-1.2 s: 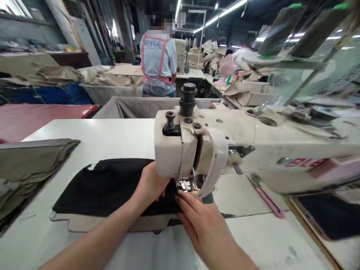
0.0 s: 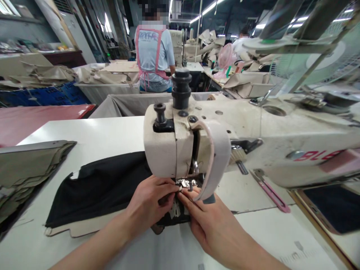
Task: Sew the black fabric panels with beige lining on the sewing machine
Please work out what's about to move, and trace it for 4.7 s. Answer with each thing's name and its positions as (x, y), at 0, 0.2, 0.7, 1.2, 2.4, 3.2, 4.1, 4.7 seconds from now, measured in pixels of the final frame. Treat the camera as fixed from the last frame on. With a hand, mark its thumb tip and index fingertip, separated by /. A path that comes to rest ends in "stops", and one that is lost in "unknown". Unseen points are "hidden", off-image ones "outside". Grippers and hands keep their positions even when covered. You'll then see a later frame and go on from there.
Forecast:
black fabric panel with beige lining: (110, 194) (108, 193) (112, 185) (108, 191) (108, 190) (115, 169) (140, 218) (148, 214)
left hand: (172, 191)/(181, 192) (170, 191)/(178, 193) (171, 191)/(179, 195) (172, 191)/(180, 194) (169, 179)/(174, 182) (171, 184)/(169, 186) (157, 247)/(166, 239) (158, 239)/(167, 231)
right hand: (195, 216)/(176, 196) (195, 218)/(176, 195) (197, 217)/(177, 199) (197, 218)/(177, 196) (197, 212)/(183, 201) (186, 203)/(180, 199) (172, 244)/(170, 239) (173, 248)/(167, 241)

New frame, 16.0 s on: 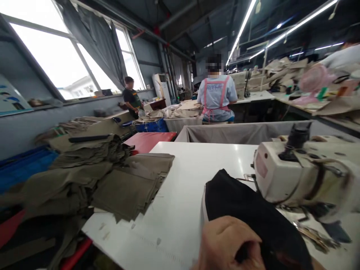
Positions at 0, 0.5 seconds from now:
black fabric panel with beige lining: (247, 218) (229, 219)
left hand: (248, 239)/(265, 245) (213, 212)/(223, 212)

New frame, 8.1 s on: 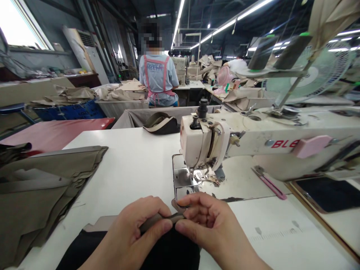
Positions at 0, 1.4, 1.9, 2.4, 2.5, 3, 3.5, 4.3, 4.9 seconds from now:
black fabric panel with beige edge and olive layer: (138, 248) (151, 213) (153, 208) (147, 204) (141, 205) stops
right hand: (173, 230)/(178, 214) (203, 188)/(195, 191) (199, 183)/(195, 188) (200, 184)/(196, 190) (200, 185)/(197, 190) (199, 203)/(197, 189) (199, 208)/(198, 215) (209, 213)/(204, 212) (203, 209)/(195, 213)

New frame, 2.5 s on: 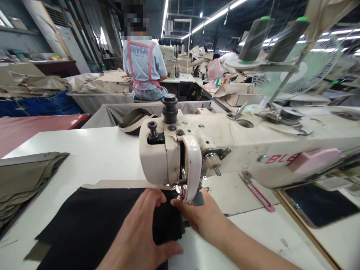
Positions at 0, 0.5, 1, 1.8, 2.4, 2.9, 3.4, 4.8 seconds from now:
black fabric panel with beige edge and olive layer: (110, 225) (105, 232) (105, 233) (108, 235) (106, 231) (109, 203) (126, 241) (120, 245)
left hand: (171, 228)/(164, 197) (165, 231)/(163, 220) (167, 246)/(177, 240) (169, 248)/(183, 242) (161, 211)/(171, 198) (163, 183)/(165, 184) (152, 191)/(152, 186) (175, 249)/(187, 231)
right hand: (178, 203)/(174, 209) (173, 233)/(175, 207) (172, 242)/(170, 252) (183, 254)/(175, 256) (177, 242)/(168, 245) (178, 217)/(167, 207) (192, 225)/(183, 207) (176, 217)/(172, 223)

